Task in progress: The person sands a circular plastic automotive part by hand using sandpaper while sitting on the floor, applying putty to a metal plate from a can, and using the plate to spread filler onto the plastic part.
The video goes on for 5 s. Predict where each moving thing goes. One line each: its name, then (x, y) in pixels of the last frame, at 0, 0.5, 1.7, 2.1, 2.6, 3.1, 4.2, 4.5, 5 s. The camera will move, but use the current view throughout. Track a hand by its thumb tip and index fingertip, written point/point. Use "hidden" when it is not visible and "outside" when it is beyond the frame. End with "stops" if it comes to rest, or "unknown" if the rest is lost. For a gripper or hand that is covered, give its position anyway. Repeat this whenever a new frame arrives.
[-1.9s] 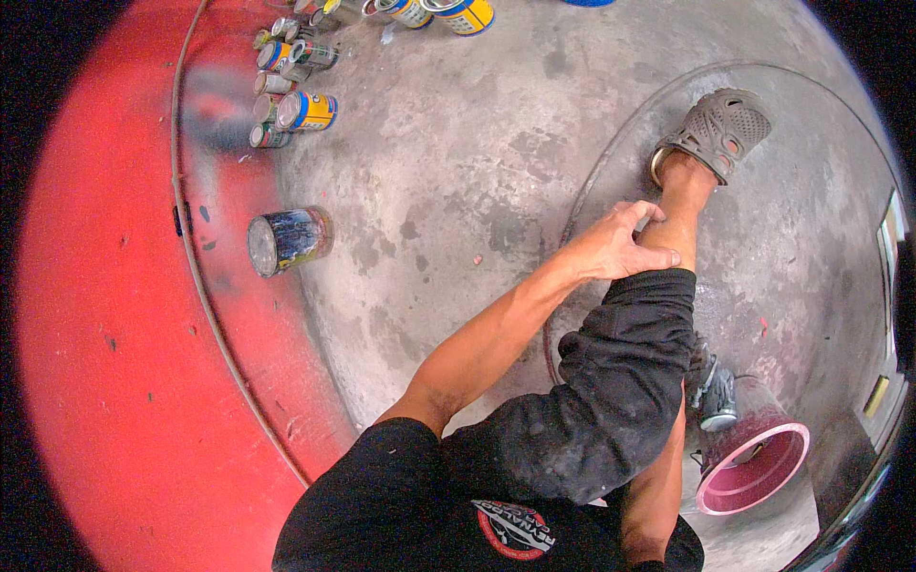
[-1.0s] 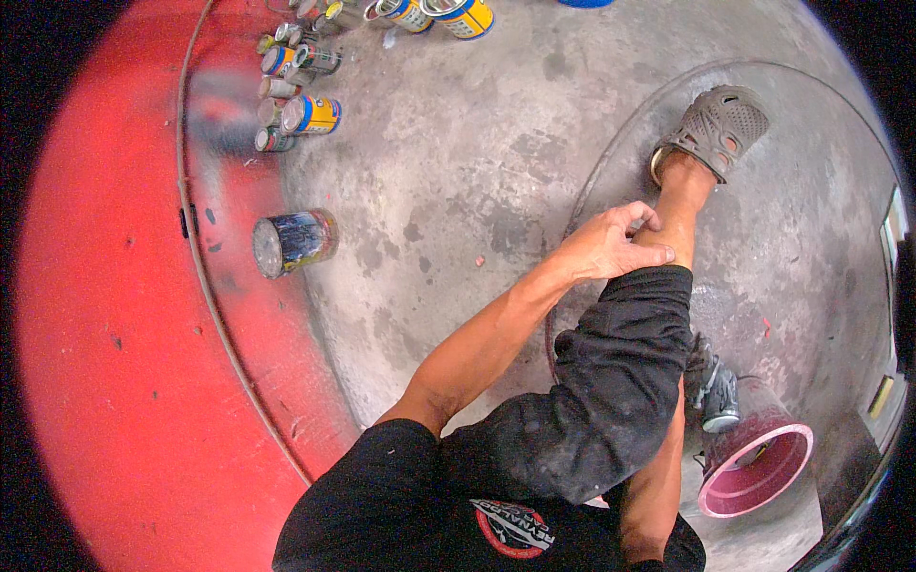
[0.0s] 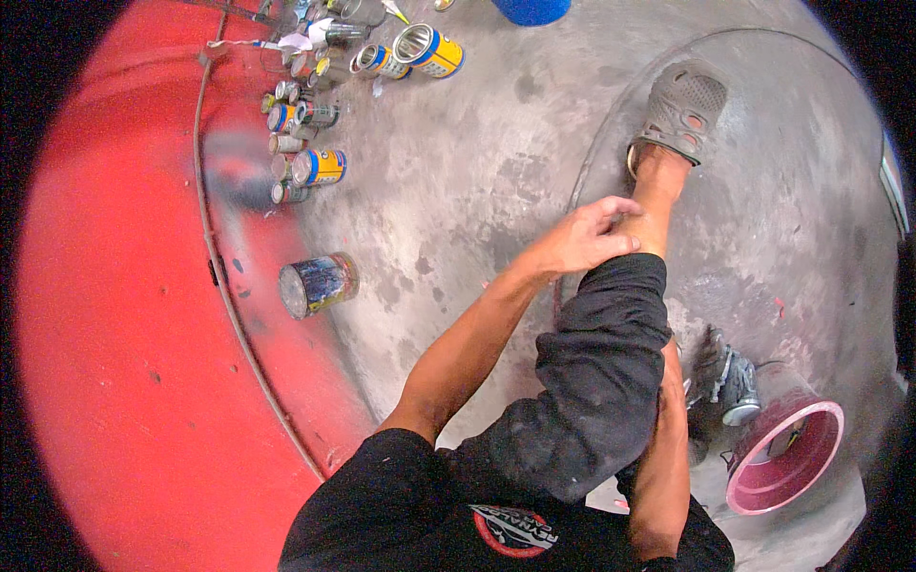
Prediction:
left hand: (640, 243)/(636, 212) (639, 256)/(612, 188) (630, 174)/(617, 159) (600, 276)/(577, 198) (574, 330)/(571, 306) (583, 349)/(588, 326) (548, 270)/(557, 247) (550, 270)/(559, 249) (558, 277)/(557, 259)
right hand: (631, 321)/(624, 312) (617, 305)/(614, 289) (607, 307)/(602, 302) (603, 314)/(600, 302) (612, 341)/(603, 327) (611, 343)/(604, 326) (594, 326)/(593, 322) (595, 326)/(594, 318) (606, 326)/(602, 314)

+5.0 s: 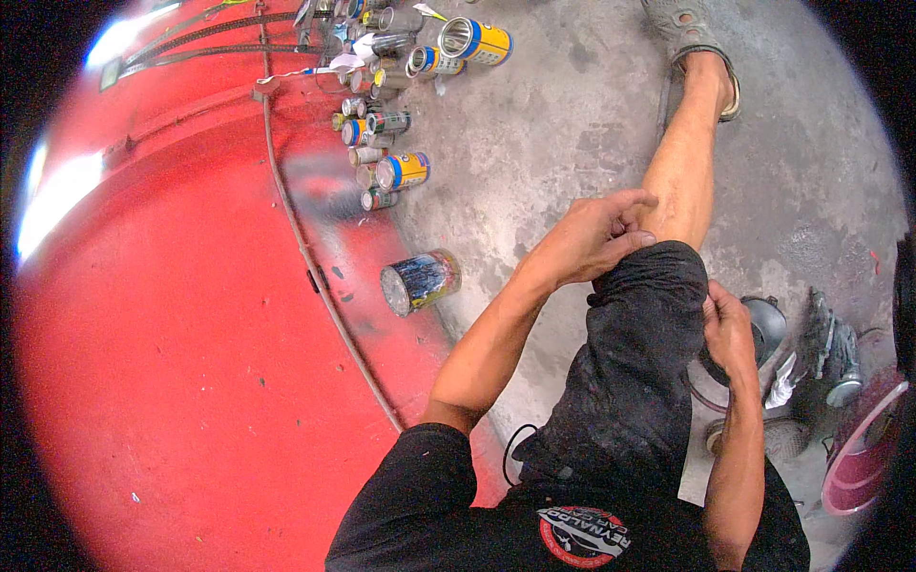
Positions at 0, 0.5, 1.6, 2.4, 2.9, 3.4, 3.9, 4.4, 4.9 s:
left hand: (648, 243)/(645, 225) (657, 247)/(651, 227) (717, 107)/(702, 98) (727, 215)/(674, 130) (728, 216)/(683, 144) (724, 222)/(688, 138) (725, 220)/(695, 145) (651, 273)/(651, 254) (673, 152)/(683, 169)
right hand: (706, 296)/(702, 283) (707, 299)/(700, 287) (708, 303)/(699, 288) (708, 306)/(701, 287) (715, 302)/(703, 286) (710, 312)/(702, 291) (707, 311)/(699, 292) (727, 295)/(718, 291) (736, 231)/(735, 231)

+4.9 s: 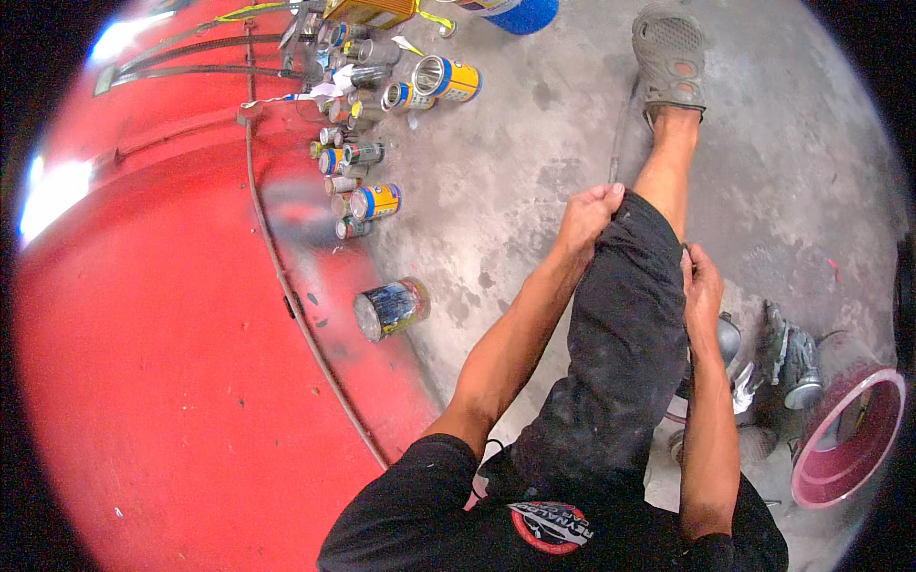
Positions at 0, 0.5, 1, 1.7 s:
black plastic fog light bezel: (727, 340) (727, 340) (727, 340) (693, 348)
left hand: (621, 185)/(631, 201) (634, 111)/(629, 124) (627, 290)/(632, 237) (674, 311)/(666, 314)
right hand: (684, 254)/(684, 254) (713, 184)/(717, 185) (769, 240)/(761, 246) (704, 361)/(714, 358)

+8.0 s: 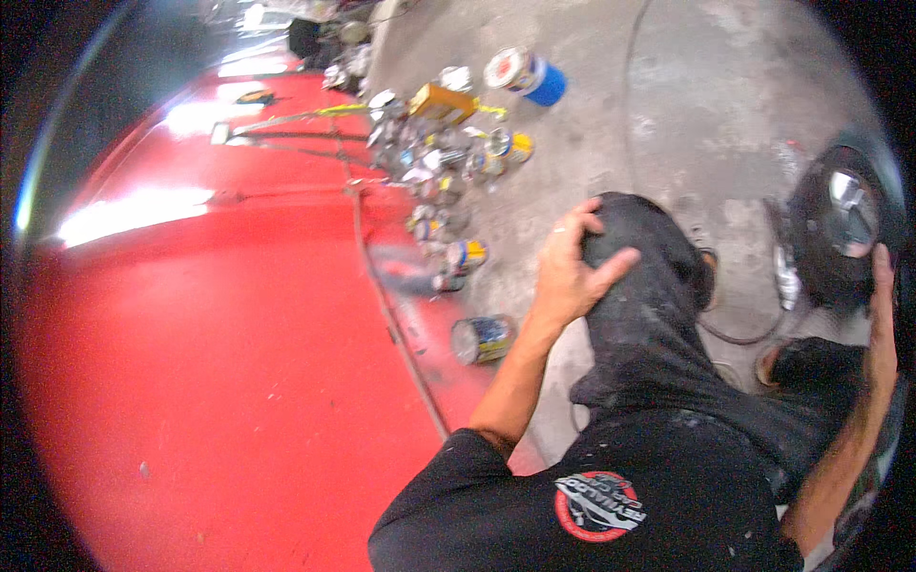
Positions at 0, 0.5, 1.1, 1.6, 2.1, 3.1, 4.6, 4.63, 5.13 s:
black plastic fog light bezel: (842, 225) (816, 223) (829, 240) (867, 302) (868, 276) (817, 227) (680, 131) (653, 131) (612, 91)
left hand: (628, 250)/(598, 233) (753, 231)/(751, 195) (773, 306)/(775, 233) (794, 397)/(823, 327) (785, 347)/(797, 319) (751, 263)/(756, 234) (621, 191)/(626, 183) (603, 189)/(610, 183) (562, 153)/(572, 151)

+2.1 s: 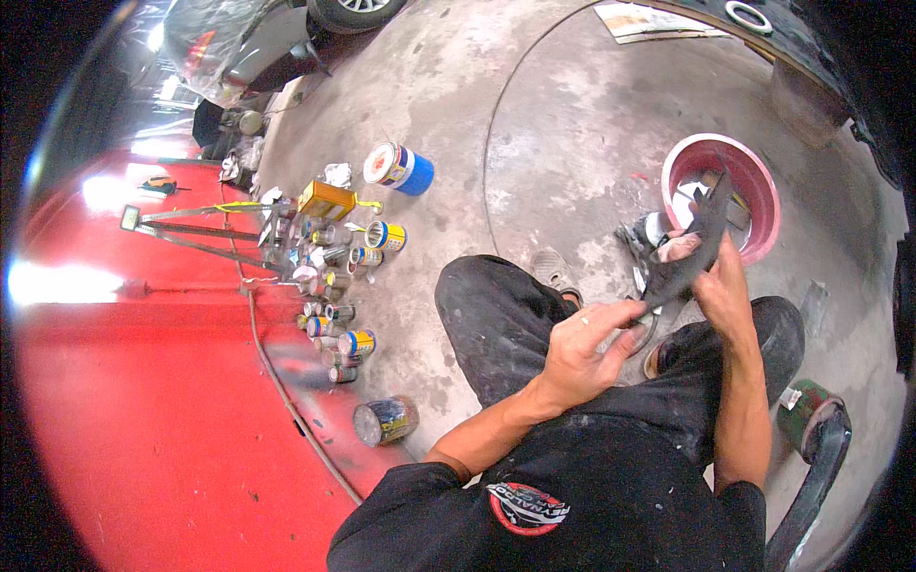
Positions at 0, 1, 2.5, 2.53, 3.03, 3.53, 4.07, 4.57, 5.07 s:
black plastic fog light bezel: (691, 246) (641, 233) (520, 196) (498, 201) (467, 175) (499, 180) (543, 258) (529, 264) (550, 250)
thin metal putty plate: hidden hidden hidden hidden (810, 298) (810, 298) (812, 328) (792, 328) (783, 318)
left hand: (632, 329)/(632, 304) (583, 278)/(586, 257) (471, 253)/(476, 247) (457, 255)/(464, 249) (422, 231)/(430, 229) (493, 210)/(495, 201) (519, 267)/(526, 262) (527, 274)/(527, 284) (540, 270)/(524, 269)
right hand: (673, 244)/(684, 212) (679, 242)/(678, 243) (781, 308)/(797, 283) (775, 323)/(795, 296) (691, 398)/(748, 376) (763, 312)/(760, 315) (801, 325)/(810, 338) (795, 324)/(802, 333) (782, 318)/(783, 331)

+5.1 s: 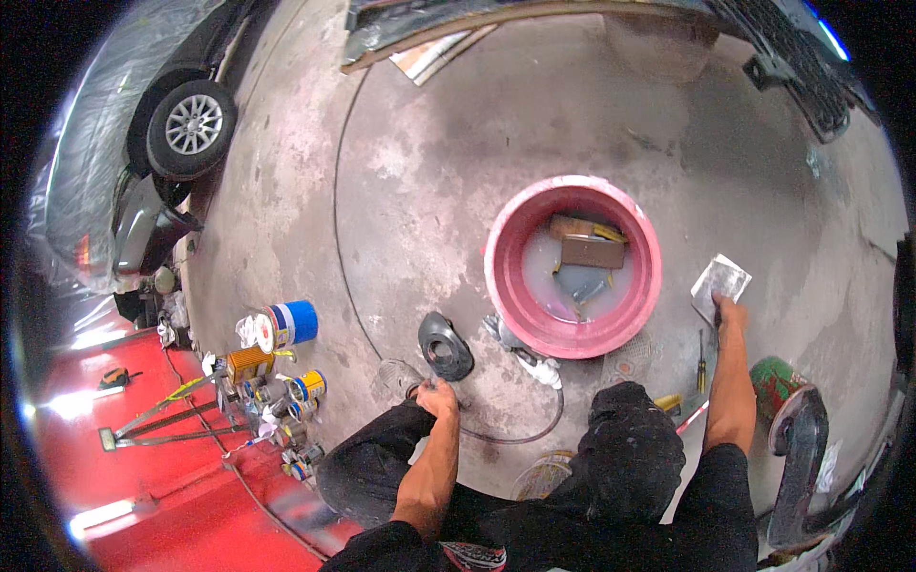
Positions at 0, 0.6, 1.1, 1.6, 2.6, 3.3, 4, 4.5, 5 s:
thin metal putty plate: (720, 287) (736, 369) (425, 514) (446, 414) (495, 496) (569, 356) (363, 386) (408, 284) (419, 267)
thin metal spreader plate: hidden hidden hidden (401, 500) (416, 497) (335, 522) (312, 444) hidden hidden
left hand: (439, 378)/(426, 381) (574, 488)/(558, 408) (397, 499)/(398, 481) (378, 505)/(388, 490) (421, 514)/(427, 494) (309, 525)/(336, 524) (309, 448)/(309, 440) (301, 339)/(310, 349) (273, 316)/(272, 358)
right hand: (718, 295)/(725, 303) (725, 470)/(739, 443) (465, 534)/(480, 507) (477, 530)/(476, 506) (473, 526)/(469, 504) (515, 414)/(514, 374) (336, 397)/(345, 390) (382, 301)/(391, 311) (381, 288)/(394, 298)

